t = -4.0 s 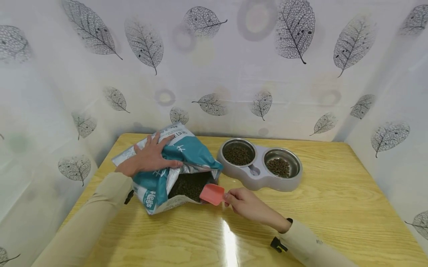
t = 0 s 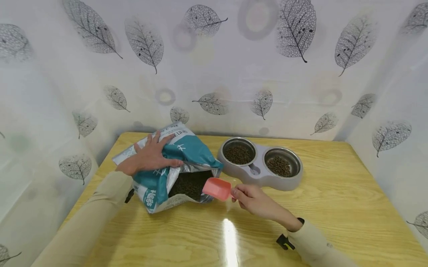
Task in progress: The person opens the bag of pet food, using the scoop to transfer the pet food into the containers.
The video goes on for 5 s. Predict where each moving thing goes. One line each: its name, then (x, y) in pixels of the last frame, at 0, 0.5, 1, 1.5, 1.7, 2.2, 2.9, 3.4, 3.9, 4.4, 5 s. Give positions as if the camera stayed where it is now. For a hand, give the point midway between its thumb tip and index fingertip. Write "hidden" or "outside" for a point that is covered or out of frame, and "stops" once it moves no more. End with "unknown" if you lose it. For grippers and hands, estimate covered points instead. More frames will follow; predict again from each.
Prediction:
pink plastic scoop: (222, 191) (205, 193) (204, 191) (208, 190) (209, 188) (214, 182) (246, 173) (288, 164) (290, 165) (297, 162) (276, 169)
right hand: (232, 197) (211, 196) (210, 196) (218, 196) (220, 194) (226, 191) (255, 181) (295, 175) (297, 175) (303, 176) (285, 178)

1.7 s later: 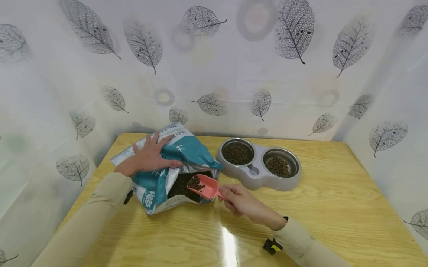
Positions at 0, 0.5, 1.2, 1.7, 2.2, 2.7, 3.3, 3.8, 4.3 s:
pink plastic scoop: (209, 188) (213, 183) (245, 173) (287, 165) (289, 165) (295, 162) (275, 169) (242, 187) (217, 197)
right hand: (219, 195) (226, 191) (254, 181) (294, 175) (296, 175) (302, 176) (283, 178) (253, 194) (226, 201)

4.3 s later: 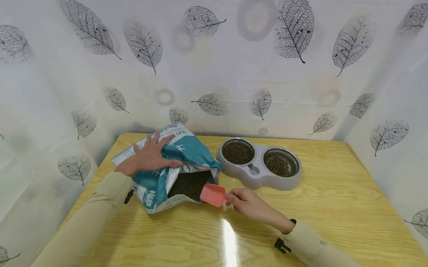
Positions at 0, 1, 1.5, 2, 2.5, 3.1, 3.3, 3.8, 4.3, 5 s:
pink plastic scoop: (217, 197) (202, 193) (207, 190) (214, 180) (244, 166) (290, 162) (291, 162) (294, 160) (275, 165) (233, 192)
right hand: (226, 201) (210, 198) (219, 196) (226, 189) (256, 177) (298, 170) (299, 171) (301, 170) (283, 175) (245, 198)

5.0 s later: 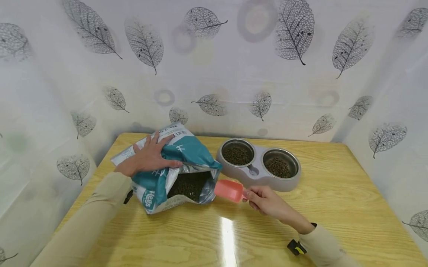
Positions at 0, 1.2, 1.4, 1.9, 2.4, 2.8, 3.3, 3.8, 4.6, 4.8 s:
pink plastic scoop: (233, 192) (200, 191) (202, 191) (218, 187) (253, 172) (288, 166) (292, 164) (323, 177) (319, 184) (318, 183)
right hand: (245, 198) (205, 197) (208, 198) (229, 195) (261, 183) (292, 173) (299, 174) (327, 192) (324, 200) (315, 190)

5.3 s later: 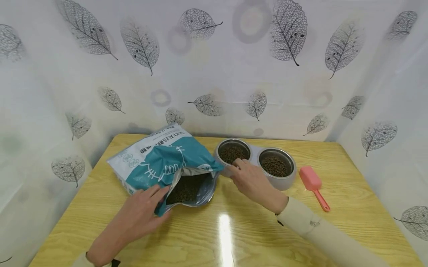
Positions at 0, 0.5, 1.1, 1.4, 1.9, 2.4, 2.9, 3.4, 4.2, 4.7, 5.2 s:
teal and white pet food bag: (167, 166) (165, 167) (148, 149) (146, 143) (147, 146) (147, 147) (148, 147) (148, 146) (146, 148) stops
left hand: (170, 200) (169, 206) (95, 136) (87, 113) (97, 116) (98, 124) (113, 122) (120, 121) (127, 123) (131, 122) (135, 120)
right hand: (230, 174) (217, 172) (198, 121) (186, 103) (180, 105) (175, 111) (165, 117) (163, 114) (154, 117) stops

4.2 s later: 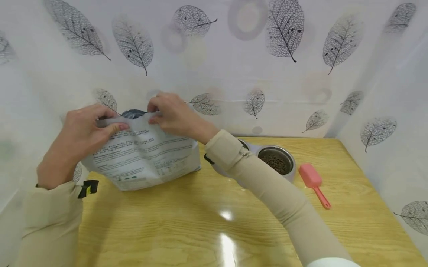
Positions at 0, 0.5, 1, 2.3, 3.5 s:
right hand: (149, 118) (148, 120) (146, 119) (168, 110) unknown

